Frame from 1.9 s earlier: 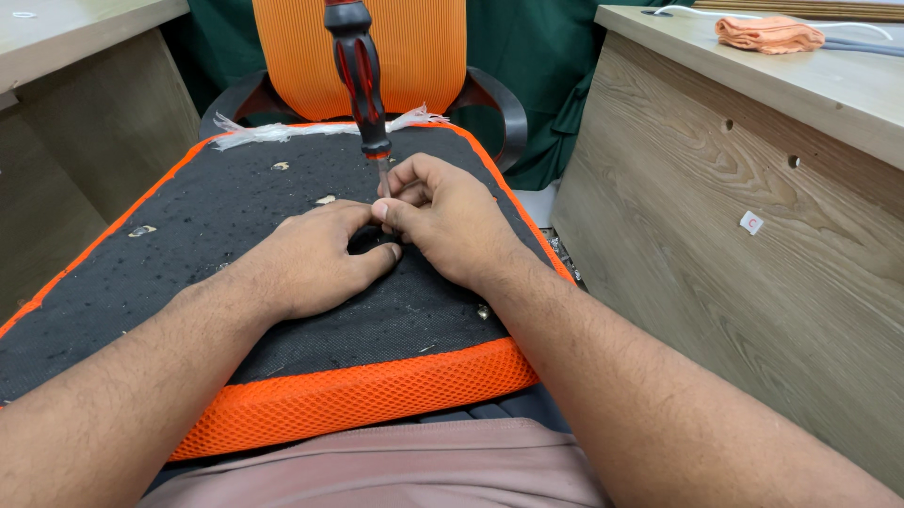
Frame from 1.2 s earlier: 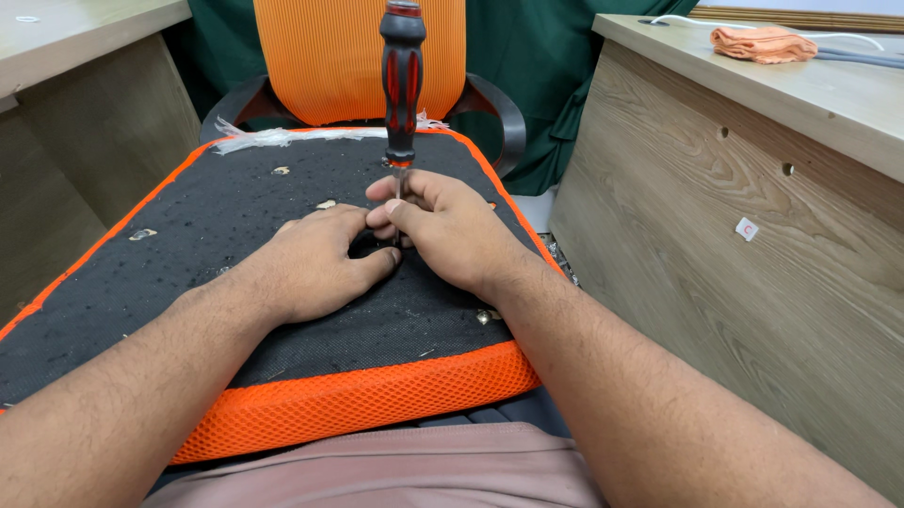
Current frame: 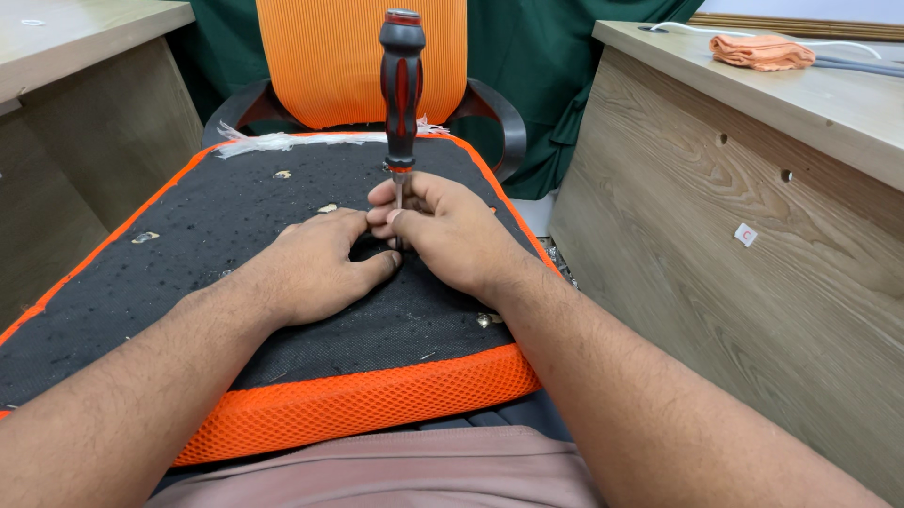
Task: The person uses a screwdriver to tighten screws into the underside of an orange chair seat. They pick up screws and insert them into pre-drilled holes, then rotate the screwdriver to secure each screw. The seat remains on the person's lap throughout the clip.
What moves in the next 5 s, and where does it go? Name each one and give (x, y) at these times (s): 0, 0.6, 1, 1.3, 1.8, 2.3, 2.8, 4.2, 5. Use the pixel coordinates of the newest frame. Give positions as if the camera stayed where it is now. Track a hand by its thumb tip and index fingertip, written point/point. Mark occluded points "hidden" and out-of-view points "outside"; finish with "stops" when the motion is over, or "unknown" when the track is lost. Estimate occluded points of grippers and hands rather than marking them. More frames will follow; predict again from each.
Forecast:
black and red screwdriver: (401, 137) (378, 137) (393, 136) (382, 137) (377, 137) (395, 136) (382, 135) (399, 138) (401, 136)

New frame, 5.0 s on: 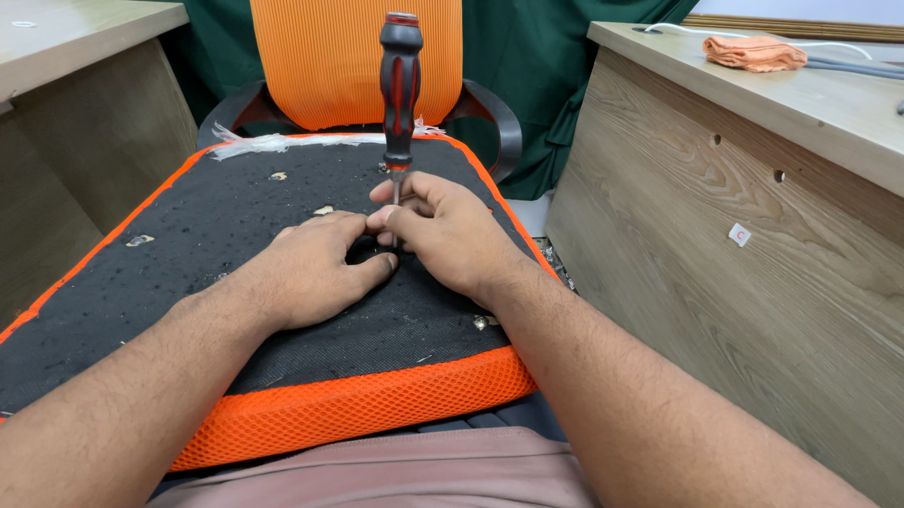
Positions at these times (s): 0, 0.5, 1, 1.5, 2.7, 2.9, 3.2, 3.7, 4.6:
black and red screwdriver: (398, 138) (386, 137) (391, 138) (378, 139) (416, 142) (409, 139) (404, 139) (393, 138) (395, 138)
left hand: (386, 264)/(371, 239) (384, 265)/(371, 240) (385, 263)/(375, 235) (383, 258)/(373, 239) (384, 261)/(370, 249) (384, 261)/(371, 249) (381, 261)/(368, 255) stops

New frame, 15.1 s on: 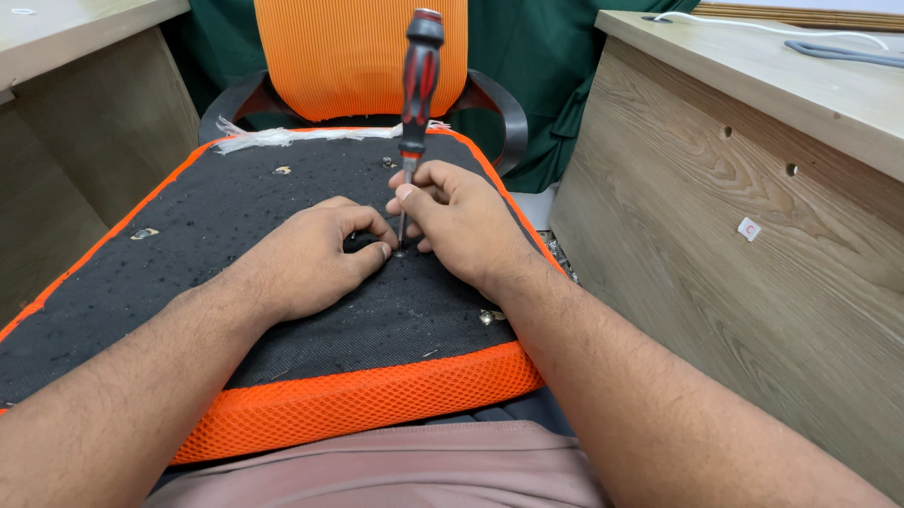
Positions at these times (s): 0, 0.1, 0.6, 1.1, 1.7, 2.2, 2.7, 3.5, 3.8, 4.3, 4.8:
black and red screwdriver: (414, 131) (399, 131) (407, 131) (396, 132) (414, 134) (406, 131) (394, 130) (399, 129) stops

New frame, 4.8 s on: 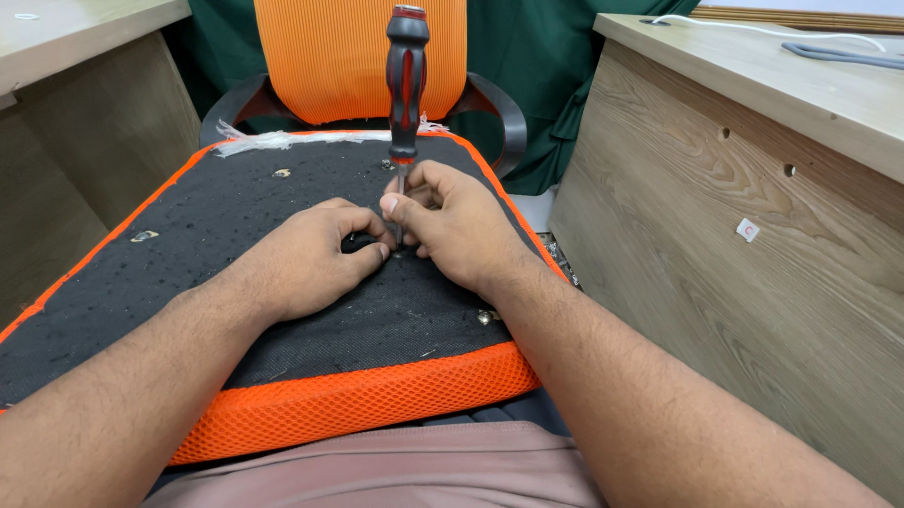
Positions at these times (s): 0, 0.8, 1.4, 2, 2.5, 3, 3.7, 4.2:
black and red screwdriver: (403, 133) (414, 133) (405, 132) (427, 137) (407, 133) (408, 135) (410, 134) (423, 138)

